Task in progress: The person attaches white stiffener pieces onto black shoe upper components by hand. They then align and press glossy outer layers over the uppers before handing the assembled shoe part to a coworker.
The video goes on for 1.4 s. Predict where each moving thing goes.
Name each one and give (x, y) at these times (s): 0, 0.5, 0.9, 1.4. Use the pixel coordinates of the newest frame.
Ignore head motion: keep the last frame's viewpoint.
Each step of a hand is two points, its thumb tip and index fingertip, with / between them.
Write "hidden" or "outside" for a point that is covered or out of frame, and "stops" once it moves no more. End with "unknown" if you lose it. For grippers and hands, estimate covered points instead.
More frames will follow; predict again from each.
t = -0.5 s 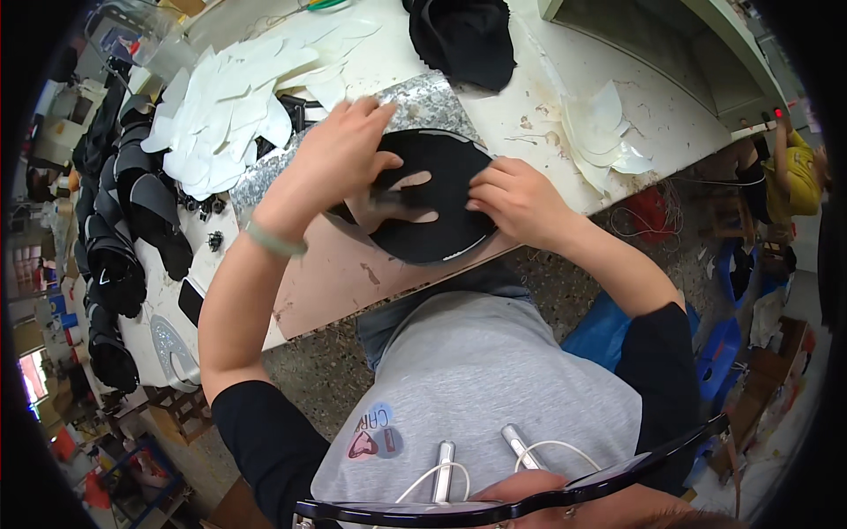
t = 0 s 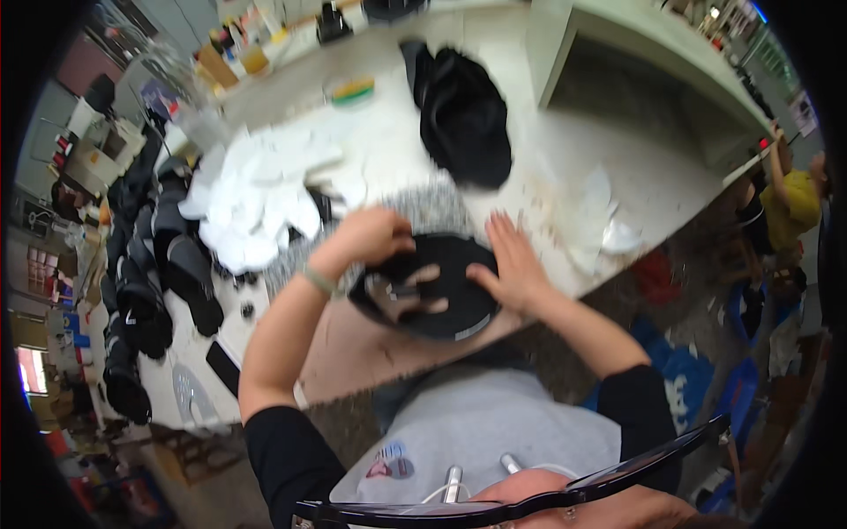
black shoe upper with glossy outer layer: (430, 284) (421, 57) (398, 9) (388, 6)
left hand: (408, 248)/(398, 239) (286, 269)/(273, 240) (308, 304)/(303, 288) (245, 305)/(240, 290)
right hand: (470, 274)/(480, 229) (486, 35)/(479, 38) (409, 22)/(408, 23) outside/(411, 14)

